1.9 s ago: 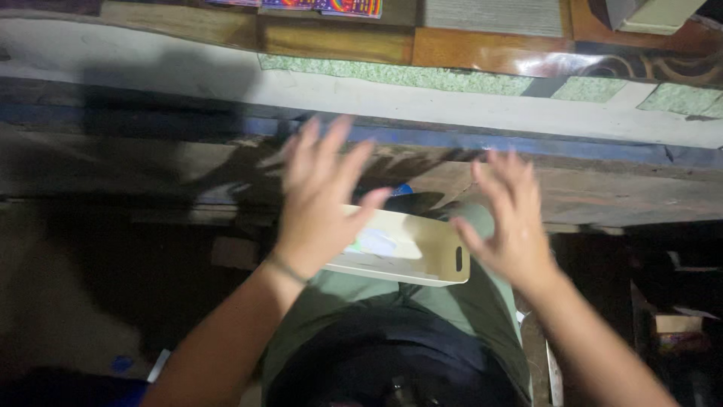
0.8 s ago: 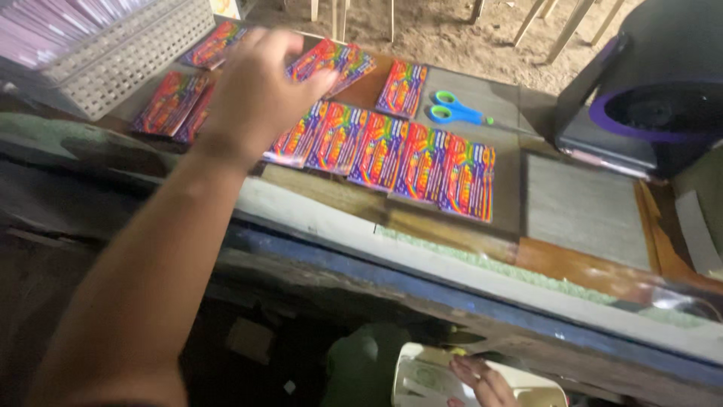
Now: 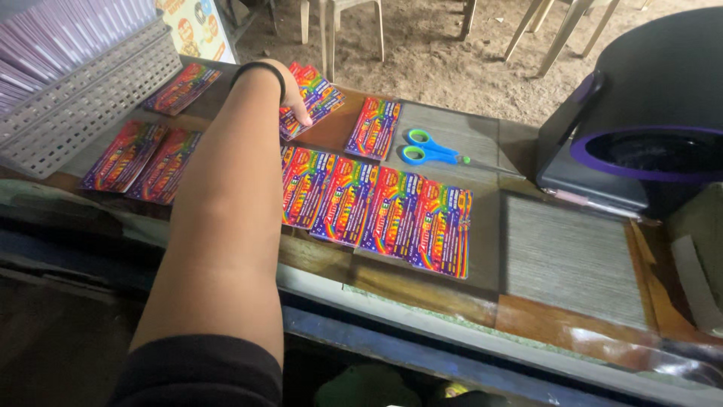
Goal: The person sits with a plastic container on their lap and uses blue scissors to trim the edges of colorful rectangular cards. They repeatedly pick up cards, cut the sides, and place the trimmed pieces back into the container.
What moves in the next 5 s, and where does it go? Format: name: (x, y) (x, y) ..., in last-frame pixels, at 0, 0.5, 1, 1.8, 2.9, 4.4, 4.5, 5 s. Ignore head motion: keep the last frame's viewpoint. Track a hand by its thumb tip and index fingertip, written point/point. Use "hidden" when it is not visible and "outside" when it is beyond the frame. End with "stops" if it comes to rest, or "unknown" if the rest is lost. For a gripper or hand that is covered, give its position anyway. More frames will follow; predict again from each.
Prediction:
stack of colorful cards: (312, 98) (355, 108) outside outside outside (361, 361) (362, 348) (369, 331)
left hand: (311, 127)/(286, 116) (332, 134)/(321, 115) outside outside outside (355, 378)/(356, 363) (357, 360)/(360, 345) (366, 345)/(370, 328)
right hand: (441, 404)/(440, 378) outside/(455, 394) outside outside outside outside outside outside

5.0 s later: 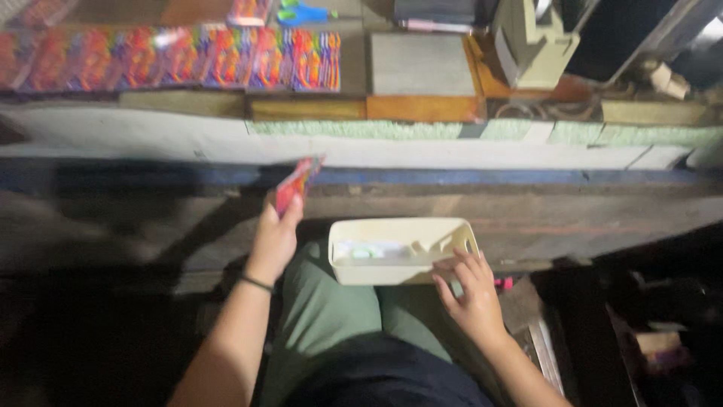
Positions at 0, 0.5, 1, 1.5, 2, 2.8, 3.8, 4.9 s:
stack of colorful cards: (295, 187) (237, 205) (275, 231) (335, 274) (346, 293) (343, 294) (326, 316) (328, 311)
colorful rainbow card: hidden hidden hidden hidden hidden (372, 299) (393, 283) (424, 275)
cream plastic container: (404, 251) (409, 243) (410, 235) (397, 229) stops
left hand: (296, 198)/(299, 190) (237, 213)/(244, 194) (271, 235)/(290, 221) (335, 281)/(344, 270) (349, 303)/(353, 295) (347, 299)/(363, 295) (323, 320)/(297, 295) (286, 92)/(281, 79)
right hand: (437, 279)/(440, 266) (501, 232)/(510, 222) (441, 256)/(455, 227) (427, 257)/(437, 238) (413, 279)/(430, 241) (383, 299)/(391, 300) (407, 284)/(411, 292) (439, 275)/(461, 237)

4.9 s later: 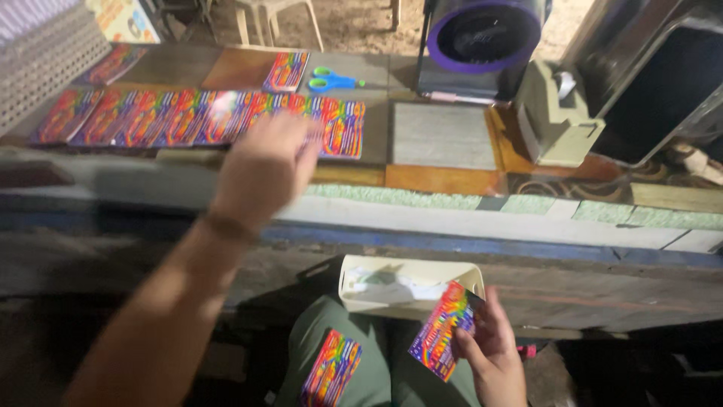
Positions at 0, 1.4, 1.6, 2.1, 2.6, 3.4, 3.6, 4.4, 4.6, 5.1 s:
blue scissors with green pivot: (346, 83) hidden (292, 136) outside outside outside stops
colorful rainbow card: (444, 331) (474, 353) (477, 377) outside outside outside stops
left hand: (317, 147)/(314, 136) (291, 45)/(277, 37) (274, 165)/(285, 154) outside outside outside outside outside outside outside
right hand: (460, 334)/(484, 293) (470, 337)/(463, 320) (472, 358)/(463, 342) outside outside outside stops

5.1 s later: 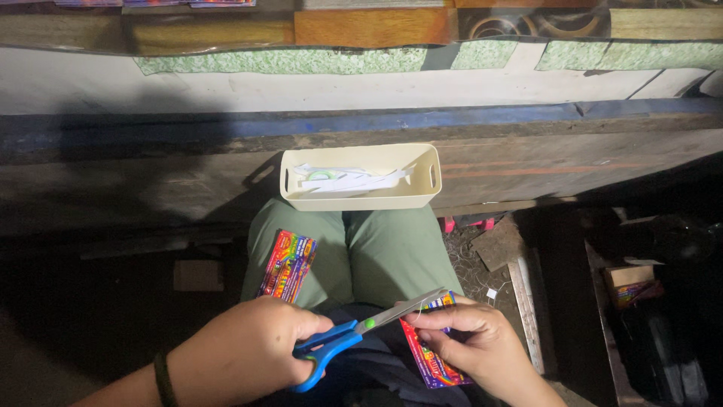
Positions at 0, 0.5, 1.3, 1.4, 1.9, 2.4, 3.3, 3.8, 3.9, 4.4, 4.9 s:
blue scissors with green pivot: (358, 329) (366, 327) (364, 323) (357, 318) (356, 238) (347, 234) (356, 244) (364, 227) (388, 235) (319, 301) (330, 320)
colorful rainbow card: (437, 340) (428, 343) (420, 332) (420, 331) (399, 265) (386, 258) (419, 268) (384, 298) (396, 312) (419, 316) (423, 326)
left hand: (320, 371)/(324, 358) (324, 372)/(321, 360) (330, 358)/(348, 342) (336, 346)/(357, 322) (372, 284)/(358, 242) (358, 279)/(340, 233) (370, 296)/(359, 247) (355, 280)/(353, 237) (367, 290)/(370, 248) (286, 364)/(303, 318) (283, 375)/(295, 347)
right hand: (425, 338)/(411, 320) (419, 341)/(403, 324) (422, 338)/(401, 319) (412, 335)/(398, 317) (400, 255)/(398, 220) (402, 262)/(400, 233) (408, 269)/(392, 256) (435, 303)/(440, 276) (423, 322)/(410, 310) (419, 322)/(397, 293) (421, 334)/(400, 305)

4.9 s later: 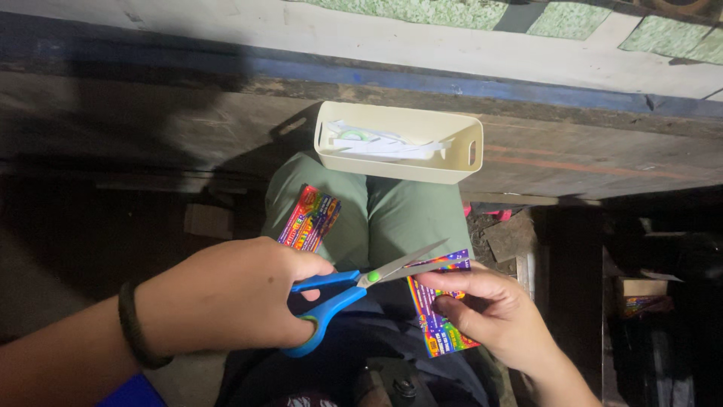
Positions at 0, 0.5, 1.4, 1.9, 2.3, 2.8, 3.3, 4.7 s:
blue scissors with green pivot: (361, 283) (362, 284) (362, 287) (362, 291) (362, 294) (370, 292) (376, 294) (374, 235)
colorful rainbow card: (446, 303) (446, 305) (445, 309) (443, 312) (443, 312) (433, 314) (432, 317) (423, 302)
left hand: (310, 330)/(321, 304) (313, 328)/(323, 314) (305, 329)/(325, 310) (308, 331)/(310, 324) (307, 332)/(314, 329) (317, 336)/(336, 317) (321, 339)/(342, 317) (353, 304)/(352, 270)
right hand: (442, 310)/(425, 279) (443, 313)/(426, 281) (441, 316)/(424, 284) (441, 319)/(421, 288) (439, 318)/(422, 289) (432, 318)/(412, 293) (434, 320)/(409, 295) (427, 310)/(418, 301)

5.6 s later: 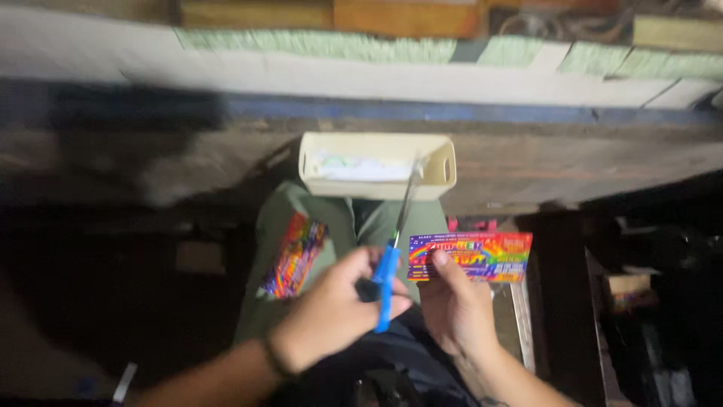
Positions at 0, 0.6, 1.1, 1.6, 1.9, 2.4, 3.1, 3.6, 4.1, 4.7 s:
blue scissors with green pivot: (392, 251) (360, 302) (363, 305) (361, 305) (362, 305) (360, 305) (362, 310) (382, 309) stops
colorful rainbow card: (470, 258) (466, 288) (467, 295) (465, 295) (464, 296) (466, 298) (467, 301) (462, 308) stops
left hand: (403, 307)/(396, 270) (319, 344)/(327, 318) (318, 346)/(328, 319) (322, 345)/(332, 321) (317, 343)/(333, 320) (307, 344)/(325, 321) (308, 346)/(318, 333) (333, 349)/(341, 329) stops
right hand: (440, 260)/(437, 245) (438, 293)/(430, 280) (437, 299)/(430, 281) (436, 302)/(430, 284) (434, 302)/(430, 287) (434, 302)/(427, 287) (435, 307)/(426, 291) (427, 311)/(419, 291) stops

